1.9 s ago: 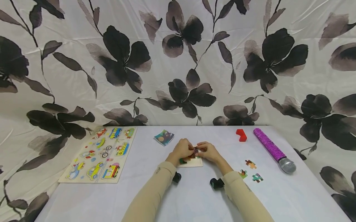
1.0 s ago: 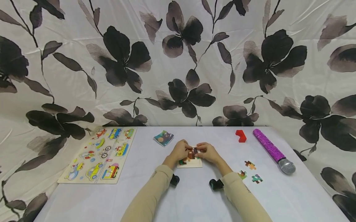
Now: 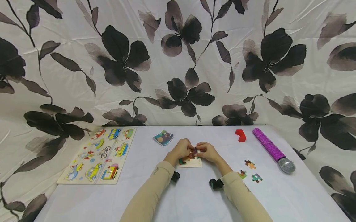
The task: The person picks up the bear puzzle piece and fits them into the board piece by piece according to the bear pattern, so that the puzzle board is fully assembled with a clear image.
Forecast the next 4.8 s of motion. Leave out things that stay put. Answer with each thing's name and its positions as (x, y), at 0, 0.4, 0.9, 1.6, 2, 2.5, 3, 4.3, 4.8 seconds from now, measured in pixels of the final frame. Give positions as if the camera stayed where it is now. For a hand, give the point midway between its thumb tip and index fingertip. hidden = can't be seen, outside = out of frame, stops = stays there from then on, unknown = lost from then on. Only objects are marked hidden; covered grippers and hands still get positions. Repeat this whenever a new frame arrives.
left hand: (187, 148) (185, 147) (184, 148) (185, 149) (180, 149) (179, 150) (177, 155) (177, 155) unknown
right hand: (190, 150) (189, 151) (189, 150) (189, 150) (188, 150) (189, 150) (188, 150) (184, 148) (183, 148)

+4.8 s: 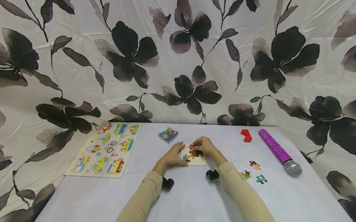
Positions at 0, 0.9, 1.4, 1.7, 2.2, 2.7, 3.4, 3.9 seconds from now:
right hand: (187, 146) (190, 140) (188, 141) (188, 143) (187, 145) (188, 145) (188, 146) (190, 139)

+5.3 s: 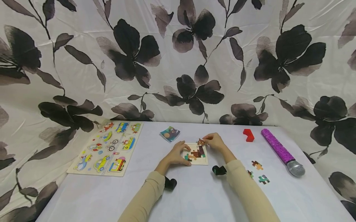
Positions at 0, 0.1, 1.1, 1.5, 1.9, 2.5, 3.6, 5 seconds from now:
brown bear jigsaw piece: (201, 142) (207, 142) hidden hidden (213, 144) stops
orange and brown jigsaw piece: (257, 165) (257, 165) (257, 165) (257, 165) (257, 165) (257, 165) (257, 165) (247, 150)
right hand: (198, 140) (203, 140) (193, 151) (193, 151) (185, 157) (193, 151) (195, 150) (238, 145)

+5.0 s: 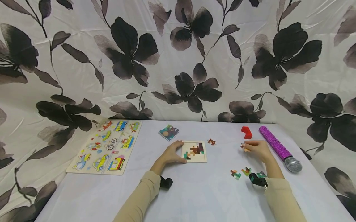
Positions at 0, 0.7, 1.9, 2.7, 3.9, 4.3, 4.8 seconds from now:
orange and brown jigsaw piece: (245, 147) (223, 132) (206, 131) (206, 134) (199, 143) (192, 153) (191, 153)
right hand: (237, 143) (218, 129) (204, 131) (203, 131) (195, 140) (189, 151) (189, 151)

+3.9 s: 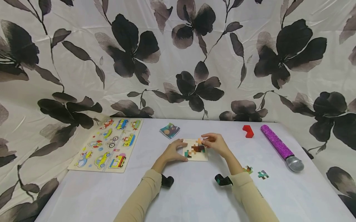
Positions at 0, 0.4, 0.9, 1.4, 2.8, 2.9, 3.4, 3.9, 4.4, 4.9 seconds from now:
orange and brown jigsaw piece: (200, 142) (193, 151) stops
right hand: (197, 139) (190, 149) (190, 149) (191, 149) (190, 152) stops

